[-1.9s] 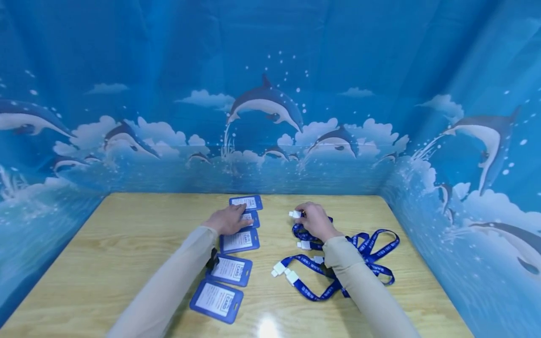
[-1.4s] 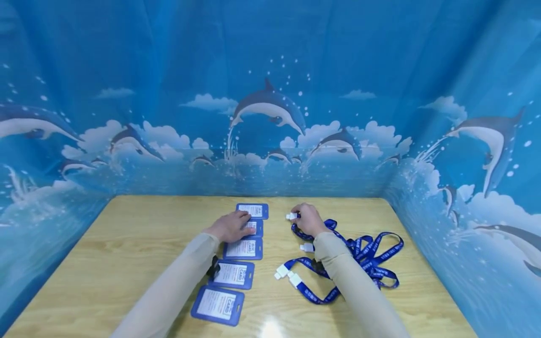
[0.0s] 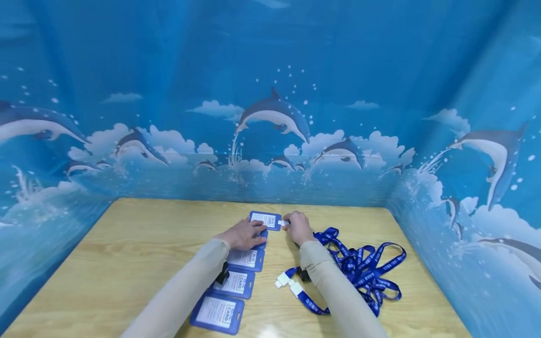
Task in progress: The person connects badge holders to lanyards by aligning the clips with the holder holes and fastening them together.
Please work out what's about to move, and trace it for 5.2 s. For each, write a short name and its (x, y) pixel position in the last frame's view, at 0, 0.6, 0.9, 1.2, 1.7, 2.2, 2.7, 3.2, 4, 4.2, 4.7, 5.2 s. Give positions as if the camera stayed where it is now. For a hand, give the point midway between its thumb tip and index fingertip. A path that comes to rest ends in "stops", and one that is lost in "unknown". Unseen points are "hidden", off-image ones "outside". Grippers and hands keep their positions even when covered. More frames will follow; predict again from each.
blue badge holder: (260, 236) (260, 236) (260, 236) (252, 242) (249, 241) (254, 241) (255, 240) (257, 239) (258, 236) stops
blue lanyard with white clip: (326, 235) (314, 240) stops
blue lanyard with white clip: (322, 256) (322, 256) (318, 258) (317, 251) (305, 244) (299, 242) (331, 253) (328, 254) (325, 254) (322, 255) (322, 256) (320, 266)
left hand: (266, 233) (261, 226) (254, 238) (253, 244) (252, 247) (257, 247) (259, 247) (261, 248) (264, 247) (267, 247) (269, 245) (269, 241)
right hand: (282, 223) (307, 235) (310, 255) (305, 249) (295, 239) (288, 237) (283, 237) (280, 238) (279, 238) (278, 238) (278, 237) (307, 217)

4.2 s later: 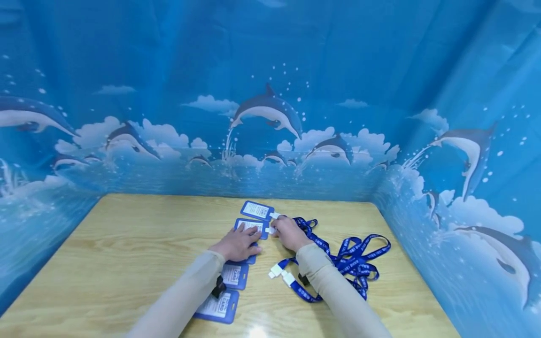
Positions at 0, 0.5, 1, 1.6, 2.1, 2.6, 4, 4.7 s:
left hand: (261, 241) (262, 238) (262, 235) (262, 239) (250, 257) (246, 264) (255, 266) (258, 266)
right hand: (271, 231) (271, 231) (300, 211) (306, 258) (304, 255) (306, 247) (286, 249) (277, 252)

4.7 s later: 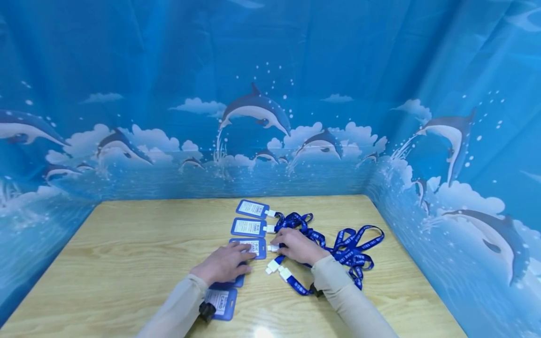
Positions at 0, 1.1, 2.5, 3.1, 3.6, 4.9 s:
blue badge holder: (233, 283) (233, 283) (233, 283) (230, 275) (234, 272) (244, 268)
left hand: (254, 263) (256, 263) (259, 247) (233, 283) (239, 285) (251, 286)
right hand: (272, 249) (271, 247) (274, 246) (272, 266) (270, 263) (265, 266)

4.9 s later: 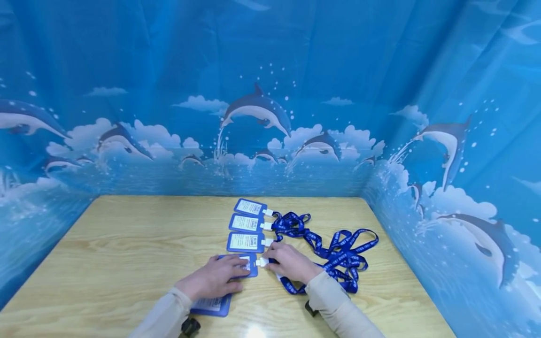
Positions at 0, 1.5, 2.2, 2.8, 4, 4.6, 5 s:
blue badge holder: (210, 303) (210, 303) (219, 302) (220, 298) (233, 296) (241, 294) (243, 293)
blue lanyard with white clip: (336, 261) (346, 265) (342, 274) stops
blue lanyard with white clip: (298, 290) (298, 290) (297, 290) (341, 282) stops
left hand: (247, 283) (252, 282) (233, 299) (231, 314) (238, 317) (245, 315) (247, 313)
right hand: (262, 264) (268, 260) (279, 271) (282, 277) (275, 284) (268, 286) (266, 286)

